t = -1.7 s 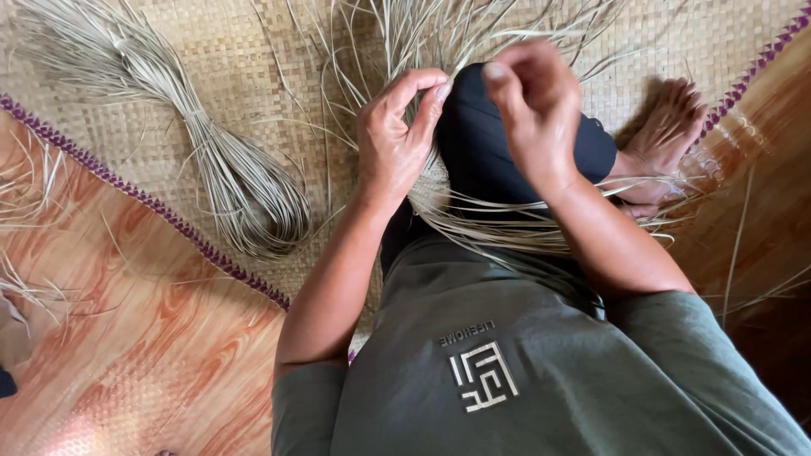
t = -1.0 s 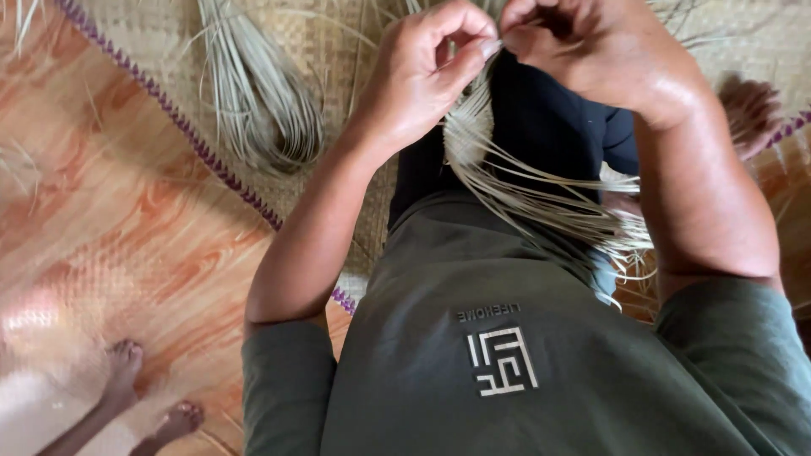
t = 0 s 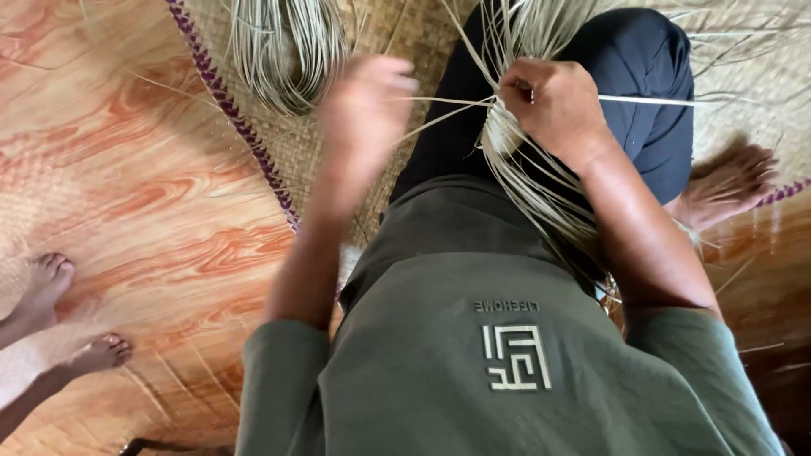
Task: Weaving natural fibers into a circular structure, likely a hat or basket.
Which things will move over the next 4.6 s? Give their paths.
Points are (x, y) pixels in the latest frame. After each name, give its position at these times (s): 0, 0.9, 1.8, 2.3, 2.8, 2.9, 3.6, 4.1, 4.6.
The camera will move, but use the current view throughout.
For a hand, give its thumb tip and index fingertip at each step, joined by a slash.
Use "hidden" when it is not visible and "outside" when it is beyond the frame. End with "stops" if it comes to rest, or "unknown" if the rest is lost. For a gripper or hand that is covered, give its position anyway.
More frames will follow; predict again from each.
round woven straw piece with long loose strands: (503, 127) (495, 128) (493, 112) (506, 142) (508, 129) (507, 128) (514, 138) (516, 134) (511, 130)
left hand: (391, 78)/(389, 59) (482, 99)/(482, 99) (470, 104)/(467, 99) (485, 118)/(488, 109) (477, 113)/(485, 106) (480, 114)/(483, 104) (495, 110)/(496, 105) (493, 118)/(494, 107) (494, 110)/(494, 113)

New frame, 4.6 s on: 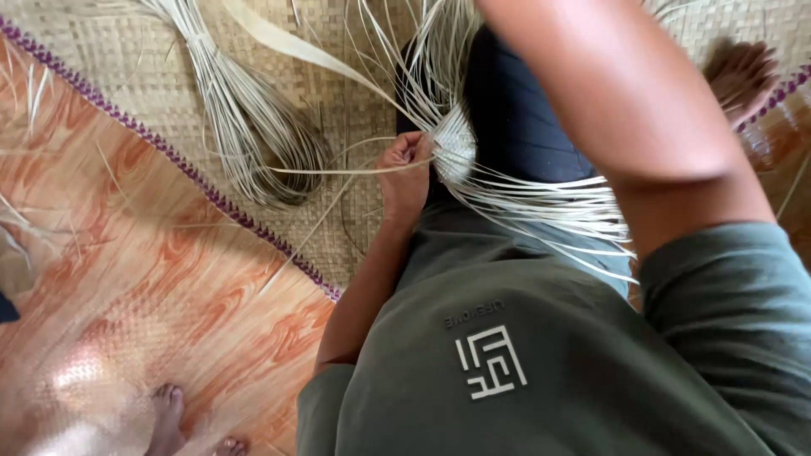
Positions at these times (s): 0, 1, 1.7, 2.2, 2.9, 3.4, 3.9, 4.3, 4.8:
round woven straw piece with long loose strands: (452, 147) (487, 137) (464, 159) (439, 110) (430, 102) (441, 93) (433, 97) (442, 112) (450, 115)
left hand: (427, 139)/(430, 140) (454, 143)/(453, 139) (441, 113)/(421, 67) (381, 140)/(386, 120) (401, 104)/(398, 96) (409, 114)/(405, 112) (408, 107)/(410, 112) (425, 117)/(423, 113) (429, 121)/(428, 117)
right hand: (383, 70)/(397, 55) (648, 150)/(699, 110) (468, 193)/(465, 189) (458, 147)/(438, 115) (433, 101)/(423, 104) (424, 139)/(428, 142) (439, 175)/(443, 180) (432, 102)/(414, 89) (446, 99)/(439, 96)

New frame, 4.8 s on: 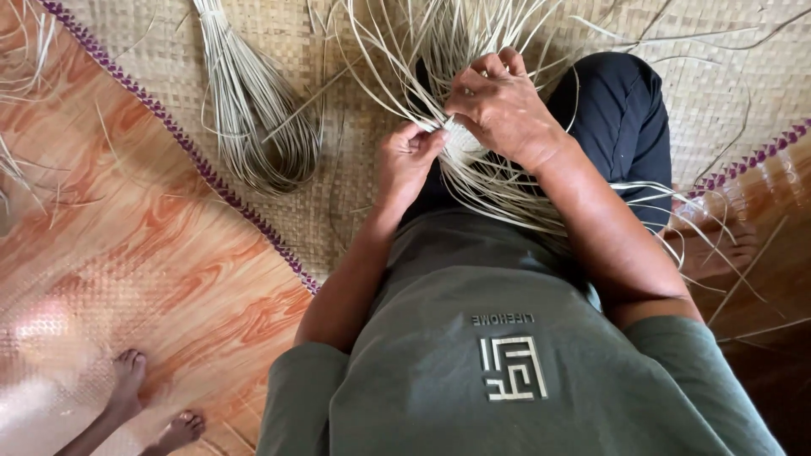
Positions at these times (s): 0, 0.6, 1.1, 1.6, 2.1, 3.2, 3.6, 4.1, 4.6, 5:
round woven straw piece with long loose strands: (464, 134) (465, 119) (463, 116) (457, 132) (470, 131) (485, 148) (491, 120) (465, 109) (478, 117) (480, 118)
left hand: (442, 135)/(441, 132) (429, 121)/(430, 118) (436, 120)/(436, 123) (443, 124)/(441, 117) (449, 126)/(453, 120) (472, 140)/(470, 138) (463, 133)/(465, 134) (437, 111)/(438, 114) (458, 139)/(453, 134) (459, 134)/(457, 134)
right hand: (463, 118)/(458, 114) (445, 161)/(454, 169) (447, 188)/(445, 186) (455, 109)/(441, 96) (470, 107)/(474, 106) (486, 118)/(482, 116) (478, 157)/(478, 160) (474, 211)/(478, 173) (678, 263)/(705, 203) (531, 70)/(526, 66)

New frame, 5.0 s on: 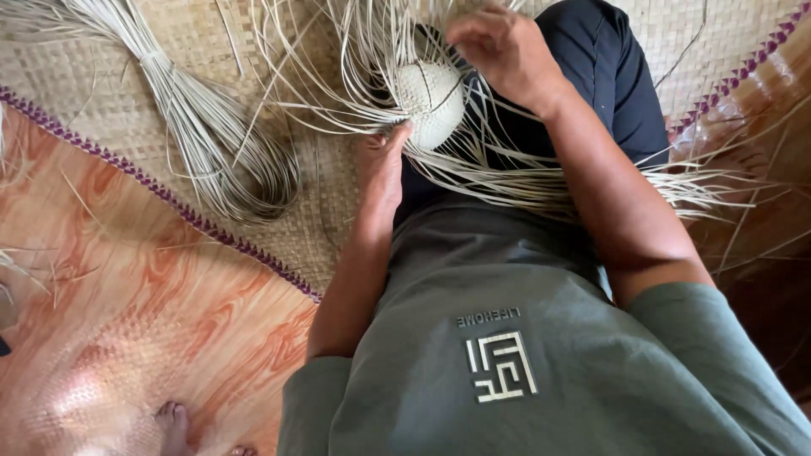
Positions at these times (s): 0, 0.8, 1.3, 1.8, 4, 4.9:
round woven straw piece with long loose strands: (427, 104) (414, 111) (416, 107) (417, 98) (446, 66) (428, 72)
left hand: (409, 126)/(408, 126) (400, 133)/(388, 124) (399, 117)/(394, 117) (404, 112)/(390, 101) (435, 79)/(425, 75) (412, 86)/(407, 81)
right hand: (460, 45)/(453, 42) (425, 58)/(415, 56) (456, 119)/(436, 113) (440, 186)/(430, 169) (446, 144)/(435, 143) (490, 109)/(469, 92)

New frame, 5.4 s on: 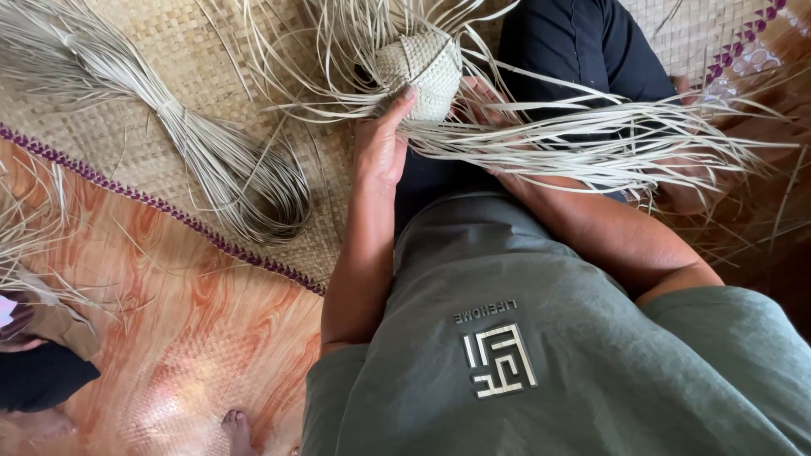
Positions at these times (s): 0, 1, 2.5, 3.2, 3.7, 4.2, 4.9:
round woven straw piece with long loose strands: (418, 76) (412, 92) (408, 99) (400, 97) (398, 93) (404, 106) (409, 105)
left hand: (411, 102)/(397, 88) (409, 132)/(393, 114) (394, 131)/(393, 130) (398, 119)/(395, 132) (393, 121)/(390, 132) (403, 133)/(389, 119) (395, 132)/(376, 112)
right hand: (460, 113)/(444, 109) (526, 163)/(493, 153) (458, 71)/(451, 62) (452, 47)/(455, 47) (463, 23)/(459, 13) (411, 7)/(418, 24) (414, 45)/(413, 49)

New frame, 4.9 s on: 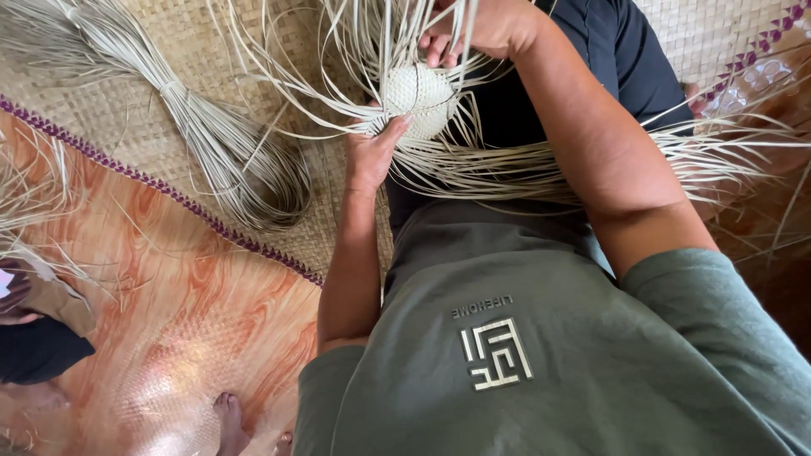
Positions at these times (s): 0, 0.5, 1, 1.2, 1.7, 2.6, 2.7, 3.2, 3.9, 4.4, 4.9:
left hand: (402, 126)/(384, 106) (400, 125)/(385, 103) (401, 123)/(386, 103) (402, 124)/(387, 104) (411, 121)/(403, 106) (410, 125)/(396, 104) (411, 125)/(397, 104) (399, 125)/(390, 110) (405, 125)/(396, 112) (400, 130)/(394, 124) (372, 129)/(403, 110)
right hand: (427, 39)/(426, 43) (422, 46)/(422, 44) (418, 46)/(416, 57) (424, 60)/(415, 59) (421, 60)/(426, 61) (409, 61)/(404, 51) (413, 53)/(408, 44) (421, 56)/(412, 42) (411, 42)/(415, 31) (416, 46)/(420, 35) (419, 46)/(415, 49)

